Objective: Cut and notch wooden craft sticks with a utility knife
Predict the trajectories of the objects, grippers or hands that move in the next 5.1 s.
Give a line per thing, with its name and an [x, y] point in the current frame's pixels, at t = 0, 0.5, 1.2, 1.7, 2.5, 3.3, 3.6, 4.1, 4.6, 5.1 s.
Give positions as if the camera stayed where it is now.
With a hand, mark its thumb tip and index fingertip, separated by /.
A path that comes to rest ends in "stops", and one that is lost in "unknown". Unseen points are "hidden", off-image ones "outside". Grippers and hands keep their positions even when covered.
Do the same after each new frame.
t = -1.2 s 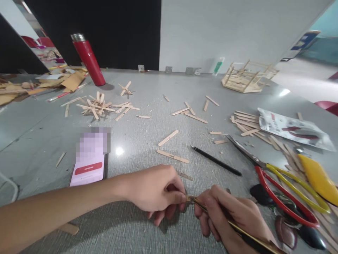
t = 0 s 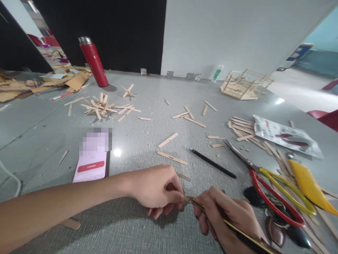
yellow and black utility knife: [232, 226] [221, 227] [272, 219] [286, 235] [291, 241] [244, 231] [233, 229] [232, 229] [224, 229] [223, 230]
notched wooden craft stick: [187, 198] [188, 198] [203, 190] [221, 205] [220, 207] [191, 200] [189, 199] [189, 199] [188, 197] [189, 196]
left hand: [183, 200]/[177, 211] [184, 200]/[178, 210] [184, 195]/[197, 187] [196, 213]/[220, 208] unknown
right hand: [199, 191]/[201, 219] [197, 198]/[197, 219] [230, 182]/[221, 180] [232, 197]/[235, 213] [236, 203]/[236, 219] [206, 197]/[205, 218] [203, 196]/[198, 219] [201, 197]/[199, 220] [199, 197]/[196, 214] [201, 195]/[197, 215]

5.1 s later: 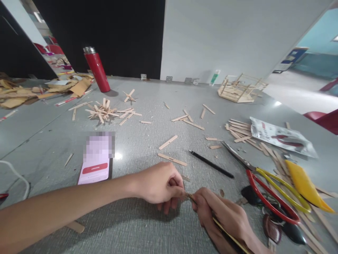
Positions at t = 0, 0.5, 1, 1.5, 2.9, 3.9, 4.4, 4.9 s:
yellow and black utility knife: [221, 226] [231, 228] [227, 223] [228, 222] [231, 223] [225, 223] [217, 228] [222, 225]
left hand: [185, 196]/[179, 204] [188, 198]/[180, 204] [188, 198]/[179, 204] [191, 201]/[179, 204] [191, 201]/[177, 203] [186, 200]/[177, 204] stops
right hand: [199, 194]/[196, 213] [203, 190]/[204, 216] [199, 190]/[201, 215] [198, 191]/[202, 216] [201, 192]/[202, 214] [194, 196]/[197, 215] [196, 201]/[198, 220] [196, 198]/[196, 216]

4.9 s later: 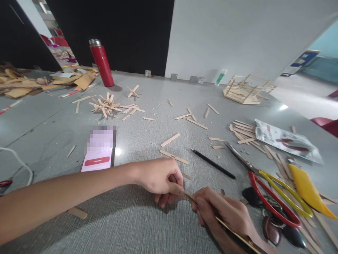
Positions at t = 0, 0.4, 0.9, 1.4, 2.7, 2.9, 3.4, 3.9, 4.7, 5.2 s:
yellow and black utility knife: [223, 224] [223, 224] [224, 223] [222, 223] [241, 222] [239, 222] [236, 221] [234, 219] [231, 209] [234, 219]
right hand: [197, 197]/[196, 214] [196, 196]/[196, 213] [198, 196]/[199, 215] [196, 196]/[196, 214] [207, 187]/[207, 212] [207, 187]/[208, 212] [203, 186]/[204, 210] [202, 186]/[206, 210] [197, 181]/[204, 208] [200, 186]/[205, 211]

